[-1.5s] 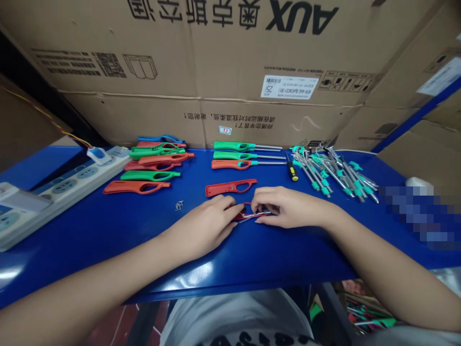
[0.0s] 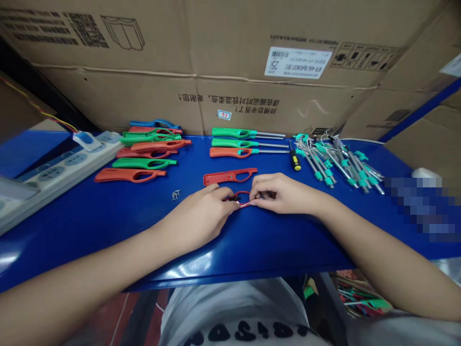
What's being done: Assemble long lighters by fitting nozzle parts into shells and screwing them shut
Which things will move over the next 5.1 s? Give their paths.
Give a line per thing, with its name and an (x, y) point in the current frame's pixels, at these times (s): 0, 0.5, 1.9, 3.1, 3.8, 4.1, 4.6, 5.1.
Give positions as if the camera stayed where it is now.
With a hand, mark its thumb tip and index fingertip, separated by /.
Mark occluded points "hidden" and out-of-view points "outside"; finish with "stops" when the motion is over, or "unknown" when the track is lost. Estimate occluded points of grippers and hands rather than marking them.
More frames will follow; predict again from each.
small teal plastic trigger: hidden hidden hidden (274, 175) (269, 179) (271, 180) (249, 197) (245, 199)
left hand: (231, 209)/(241, 210) (230, 212)/(240, 210) (229, 204)/(244, 192) (233, 206)/(245, 195) (234, 206)/(244, 197) (236, 207)/(244, 198) (231, 209)/(241, 197) (228, 209)/(239, 200)
right hand: (254, 203)/(253, 205) (248, 202)/(253, 201) (301, 155)/(300, 151) (275, 167)/(281, 176) (269, 179)/(271, 179) (271, 170)/(279, 172) (260, 199)/(261, 201) (255, 199)/(255, 203)

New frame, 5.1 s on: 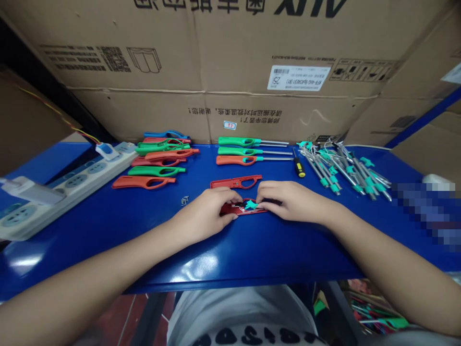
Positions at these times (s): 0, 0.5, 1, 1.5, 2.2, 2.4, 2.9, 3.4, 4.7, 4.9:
red lighter shell with metal nozzle: (242, 209) (240, 208) (239, 208) (238, 208) (238, 209) (239, 209) (240, 210) (249, 205) (247, 200) (247, 201)
right hand: (260, 205)/(260, 209) (258, 204)/(260, 208) (255, 207)/(255, 211) (254, 206)/(254, 207) (257, 207)/(256, 209) (255, 207)/(257, 209) (256, 207)/(259, 213) (268, 193)/(259, 191) (336, 156)/(333, 157) (334, 157)/(333, 153)

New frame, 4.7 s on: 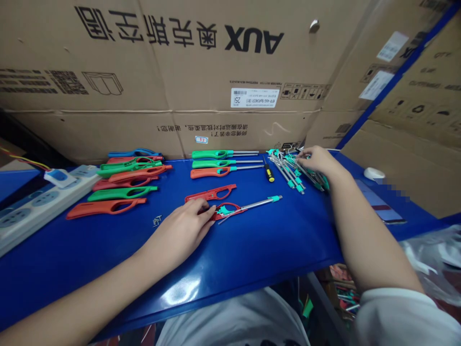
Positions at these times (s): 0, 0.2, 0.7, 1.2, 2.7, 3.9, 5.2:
red lighter shell with metal nozzle: (223, 211) (223, 212) (223, 213) (219, 213) (215, 217) (224, 214) (224, 214)
small metallic piezo igniter: hidden hidden hidden (236, 171) (217, 206) stops
left hand: (213, 220)/(217, 211) (211, 219)/(215, 212) (208, 220)/(216, 211) (220, 209)/(222, 191) (221, 209)/(220, 205) (223, 214)/(223, 210) (222, 215)/(223, 210)
right hand: (298, 161)/(297, 161) (297, 161)/(296, 158) (290, 166)/(293, 167) (239, 177)/(246, 180) (226, 218)/(223, 219) (225, 210)/(227, 212) (224, 208)/(226, 212)

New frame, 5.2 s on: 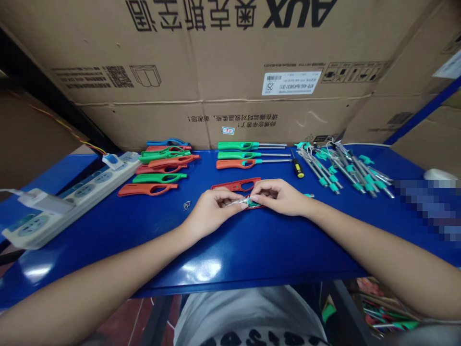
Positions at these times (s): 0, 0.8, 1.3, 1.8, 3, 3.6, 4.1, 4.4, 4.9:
left hand: (248, 206)/(248, 201) (249, 205)/(248, 199) (248, 204)/(248, 199) (249, 205)/(249, 199) (247, 202)/(247, 196) (240, 205)/(242, 195) (237, 210)/(236, 206) (236, 208)/(239, 207) (237, 209)/(240, 210)
right hand: (251, 199)/(251, 203) (250, 196)/(253, 200) (250, 194)/(254, 198) (248, 196)/(253, 200) (249, 192)/(254, 197) (249, 188)/(255, 196) (250, 188)/(254, 195) (250, 198)/(244, 197) (253, 207)/(243, 208)

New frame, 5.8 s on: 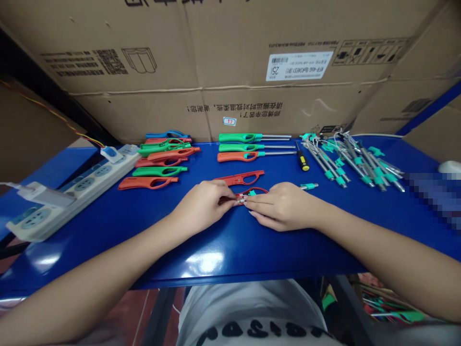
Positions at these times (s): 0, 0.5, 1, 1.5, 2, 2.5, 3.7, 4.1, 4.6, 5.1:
red lighter shell with metal nozzle: (242, 199) (242, 199) (242, 200) (242, 201) (243, 200) (245, 200) (251, 198) stops
red shell cover half: (239, 179) (239, 179) (239, 179) (239, 179) (239, 179) (239, 179) (239, 179) (239, 179) (249, 175) (247, 188)
left hand: (237, 202)/(239, 202) (239, 203)/(238, 204) (240, 202)/(239, 203) (239, 203)/(237, 204) (239, 203)/(236, 204) (239, 203)/(241, 204) (239, 206)/(249, 201) (240, 203)/(248, 197) (241, 193)/(248, 181) (236, 194)/(244, 183)
right hand: (254, 215)/(244, 208) (255, 211)/(242, 207) (257, 204)/(244, 206) (254, 201)/(245, 205) (254, 200)/(244, 202) (253, 189)/(245, 193) (273, 199)/(277, 197) (268, 193)/(267, 188) (266, 180)/(268, 180) (263, 195)/(255, 182)

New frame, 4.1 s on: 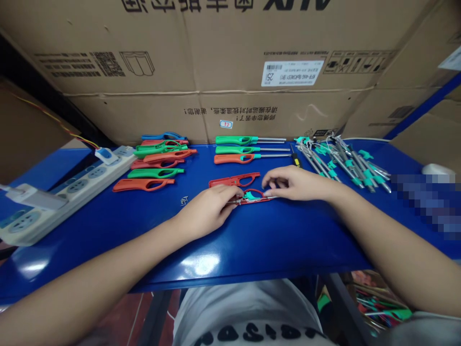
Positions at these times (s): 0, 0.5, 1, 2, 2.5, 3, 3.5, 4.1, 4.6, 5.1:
red lighter shell with metal nozzle: (247, 199) (248, 199) (246, 201) (243, 201) (243, 192) (243, 180) (239, 190) (240, 190) (238, 189) (235, 182)
red shell cover half: (234, 181) (245, 177) (244, 189) (240, 198) (241, 189) (242, 177) (237, 188) (239, 188) (236, 188) (233, 181)
left hand: (236, 204)/(244, 198) (237, 195)/(245, 183) (232, 196)/(241, 184) (228, 205)/(233, 198) (232, 196)/(231, 189) (229, 187)/(228, 177) (237, 198)/(239, 186) (237, 198)/(239, 186) (230, 195)/(231, 189) (226, 190)/(228, 185)
right hand: (264, 194)/(262, 190) (262, 182)/(263, 182) (259, 196)/(251, 184) (254, 206)/(246, 191) (256, 195)/(256, 192) (263, 181)/(261, 178) (259, 195)/(246, 181) (263, 187)/(255, 185) (263, 192)/(260, 179) (273, 176)/(268, 174)

